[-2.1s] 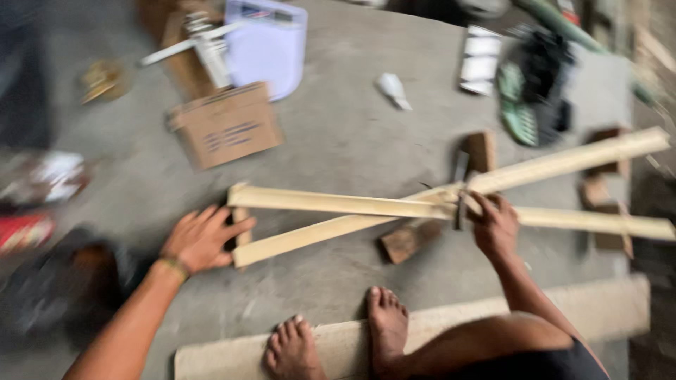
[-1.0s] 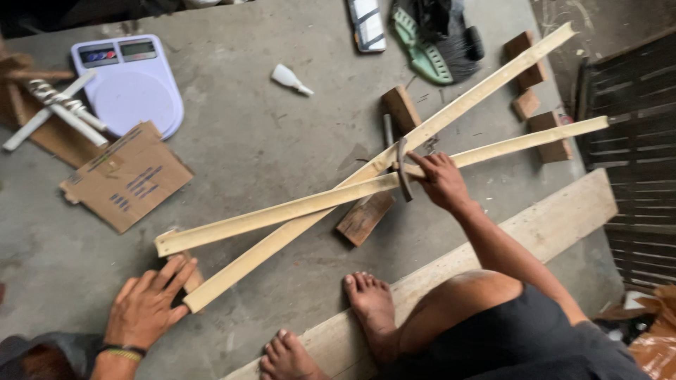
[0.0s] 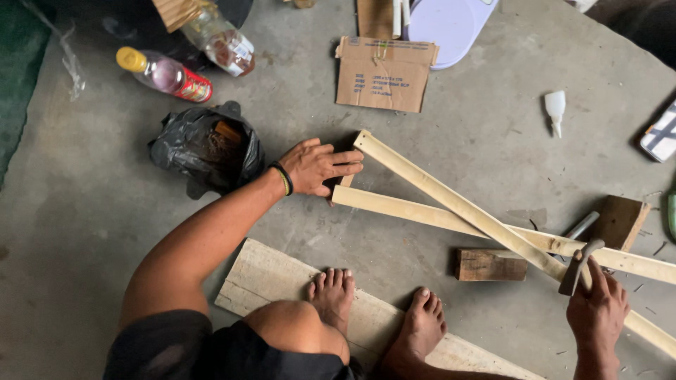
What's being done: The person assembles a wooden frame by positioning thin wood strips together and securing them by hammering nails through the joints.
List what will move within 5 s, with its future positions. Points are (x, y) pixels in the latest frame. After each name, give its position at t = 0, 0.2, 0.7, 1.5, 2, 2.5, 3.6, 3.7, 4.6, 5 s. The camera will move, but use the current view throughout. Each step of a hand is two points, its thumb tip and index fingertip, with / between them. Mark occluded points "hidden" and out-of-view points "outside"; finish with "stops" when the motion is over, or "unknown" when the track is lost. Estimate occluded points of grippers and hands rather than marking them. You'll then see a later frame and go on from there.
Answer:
hammer with wooden handle: (584, 274) (581, 268) (520, 259) (411, 221) (393, 224) (394, 225) (394, 221) (394, 221) (386, 224) (369, 223)
long thin pale wood strip: (533, 241) (533, 241) (533, 241) (533, 241) (533, 241) (554, 249) stops
left hand: (327, 195)/(358, 166) (323, 194)/(357, 166) (325, 203)/(353, 168) (324, 195)/(356, 165) (321, 206)/(351, 172) (341, 214)/(326, 187) (332, 202)/(327, 188) stops
right hand: (580, 281)/(591, 262) (577, 276)/(581, 261) (505, 252)/(507, 246) (420, 204)/(411, 182) (417, 210)/(396, 183) (415, 207)/(396, 185) (420, 208)/(397, 182) (420, 207)/(397, 183) (403, 209)/(388, 191) (388, 219)/(376, 190)

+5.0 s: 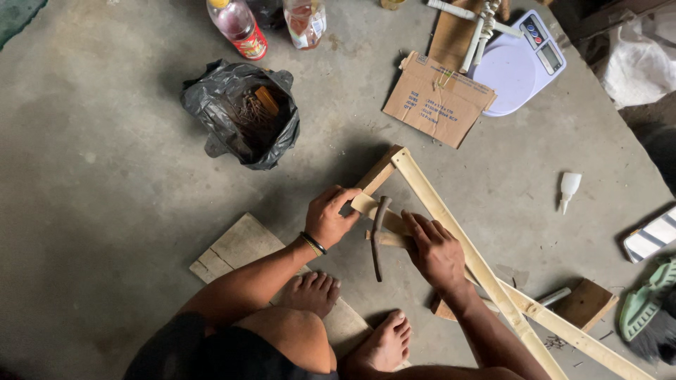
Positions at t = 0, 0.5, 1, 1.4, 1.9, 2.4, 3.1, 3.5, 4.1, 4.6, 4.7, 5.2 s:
left hand: (356, 208)/(358, 191) (354, 206)/(357, 192) (356, 206)/(358, 187) (357, 205)/(360, 188) (360, 211)/(358, 185) (358, 205)/(362, 188) (361, 204)/(363, 187) (359, 208)/(361, 187) (339, 201)/(345, 178) (250, 115)/(252, 103) (251, 117)/(255, 102) (249, 129)/(253, 112)
right hand: (405, 241)/(406, 210) (404, 244)/(406, 216) (406, 239)/(408, 216) (409, 239)/(407, 215) (408, 237)/(406, 214) (410, 235)/(409, 217) (411, 238)/(410, 216) (405, 233)/(408, 218) (403, 236)/(406, 218) (401, 240)/(407, 224) (402, 241)/(408, 226) (401, 237)/(408, 219)

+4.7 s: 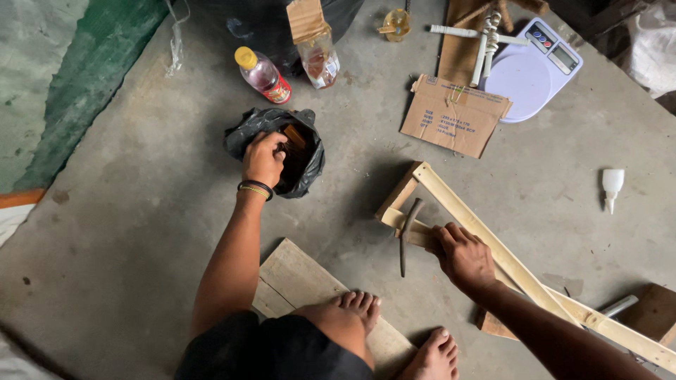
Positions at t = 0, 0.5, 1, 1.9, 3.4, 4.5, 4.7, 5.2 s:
hammer with wooden handle: (413, 237) (415, 233) (417, 230) (451, 209) (324, 195) (350, 202) (348, 214) (352, 213)
long thin pale wood strip: (571, 309) (582, 294) (585, 289) (565, 300) stops
black plastic bag of nails: (277, 151) (277, 151) (277, 151) (273, 146) (280, 163) (279, 164) (278, 166) (235, 164)
left hand: (282, 152)/(284, 138) (281, 162)/(283, 148) (281, 162)/(283, 148) (274, 154)/(282, 142) (286, 168)/(281, 149) (298, 170)/(297, 160) (301, 171)/(298, 165) (240, 167)/(232, 165)
right hand: (433, 247)/(437, 232) (431, 243)/(436, 225) (436, 242)/(437, 223) (432, 215)/(443, 200) (324, 217)/(329, 200) (338, 225)/(345, 209) (339, 238)/(346, 222) (342, 245)/(348, 222)

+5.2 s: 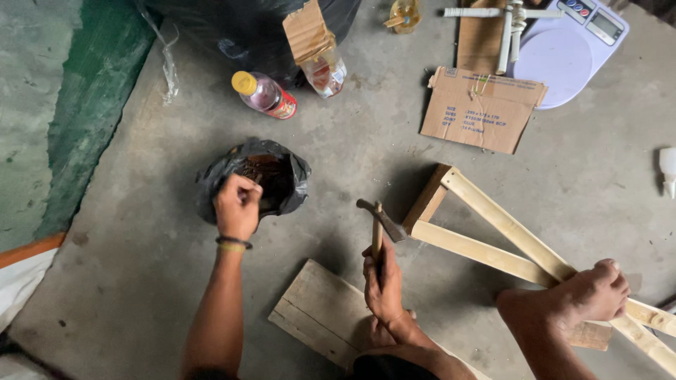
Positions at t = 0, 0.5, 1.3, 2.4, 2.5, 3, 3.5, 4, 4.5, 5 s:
hammer with wooden handle: (378, 225) (381, 223) (377, 196) (369, 197) (373, 200) (540, 232) (500, 240) (477, 250) (452, 272) (449, 268)
small metal nail: (257, 180) (325, 204) (354, 176) (354, 176) (352, 179) (416, 227) (427, 222) stops
left hand: (258, 185)/(250, 185) (331, 203)/(334, 197) (354, 178)/(354, 174) (353, 180)/(353, 174) (351, 180)/(352, 174) (416, 229)/(411, 219) (431, 219)/(431, 211) (429, 220)/(433, 215) (427, 226)/(434, 210) (427, 224)/(431, 208)
right hand: (371, 259)/(375, 235) (368, 256)/(377, 232) (371, 224)/(379, 221) (368, 223)/(376, 213) (369, 229)/(377, 218) (501, 255)/(502, 244) (479, 268)/(480, 257) (464, 272)/(473, 258) (441, 291)/(450, 285) (447, 294)/(451, 283)

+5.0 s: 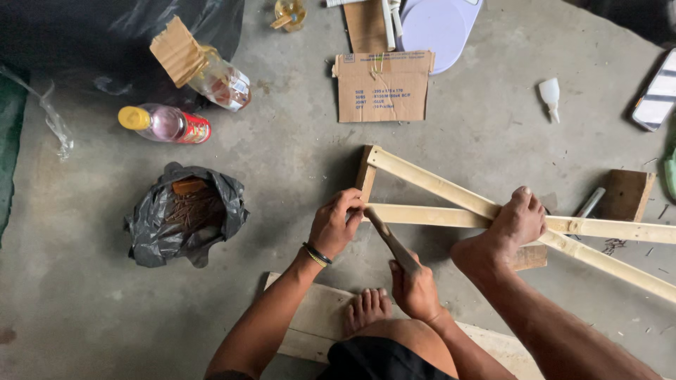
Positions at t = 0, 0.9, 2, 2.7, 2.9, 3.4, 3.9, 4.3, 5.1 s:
hammer with wooden handle: (393, 243) (395, 242) (412, 259) (397, 242) (391, 239) (397, 232) (387, 241) (389, 238) (397, 262)
left hand: (362, 209)/(359, 193) (361, 208)/(353, 193) (362, 208)/(353, 188) (360, 212)/(350, 191) (361, 211)/(349, 189) (362, 210)/(348, 184) (362, 221)/(346, 179) (362, 222)/(345, 180) (360, 223)/(341, 181)
right hand: (399, 267)/(399, 256) (393, 262)/(395, 260) (397, 267)/(397, 260) (395, 264)/(396, 259) (393, 264)/(393, 263) (392, 256)/(391, 250) (393, 260)/(394, 257) (388, 260)/(388, 255) (386, 260)/(387, 256)

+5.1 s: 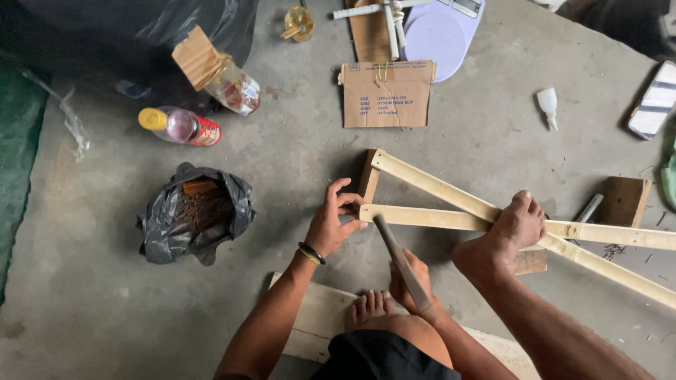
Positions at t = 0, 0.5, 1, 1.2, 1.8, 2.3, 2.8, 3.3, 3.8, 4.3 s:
hammer with wooden handle: (401, 263) (401, 259) (399, 234) (411, 219) (393, 222) stops
left hand: (365, 224)/(347, 182) (365, 225)/(339, 174) (269, 219)/(263, 214) (175, 211)/(173, 206) (184, 217)/(180, 213) (171, 215)/(170, 214) (170, 218)/(167, 208) (191, 224)/(184, 219) (181, 225)/(181, 219) (173, 224)/(162, 217)
right hand: (390, 261)/(392, 257) (392, 260)/(393, 253) (392, 249)/(391, 245) (398, 242)/(399, 240) (385, 246)/(387, 250) stops

